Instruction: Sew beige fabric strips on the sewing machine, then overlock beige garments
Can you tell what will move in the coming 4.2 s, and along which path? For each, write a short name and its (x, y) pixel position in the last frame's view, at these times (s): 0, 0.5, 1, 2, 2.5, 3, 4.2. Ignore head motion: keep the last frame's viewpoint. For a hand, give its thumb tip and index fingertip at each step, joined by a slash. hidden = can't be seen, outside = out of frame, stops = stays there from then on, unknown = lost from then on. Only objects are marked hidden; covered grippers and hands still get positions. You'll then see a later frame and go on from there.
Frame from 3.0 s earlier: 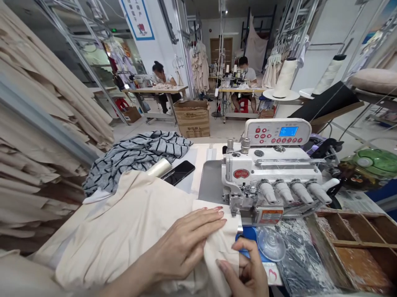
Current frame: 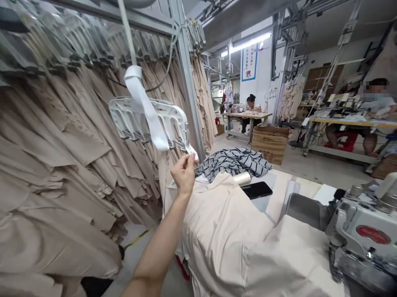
small white fabric label: (193, 154) outside outside outside outside outside outside
left hand: (196, 157)/(201, 161) outside outside outside outside unknown

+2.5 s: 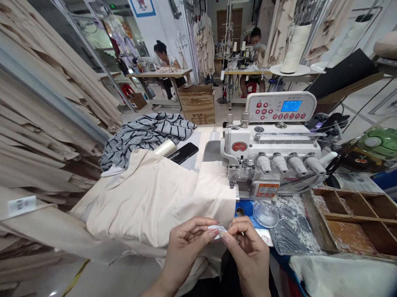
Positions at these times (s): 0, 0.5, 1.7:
small white fabric label: (217, 231) (222, 232) (230, 209)
right hand: (226, 231)/(228, 238) (228, 232)/(227, 241) (234, 211)/(232, 219)

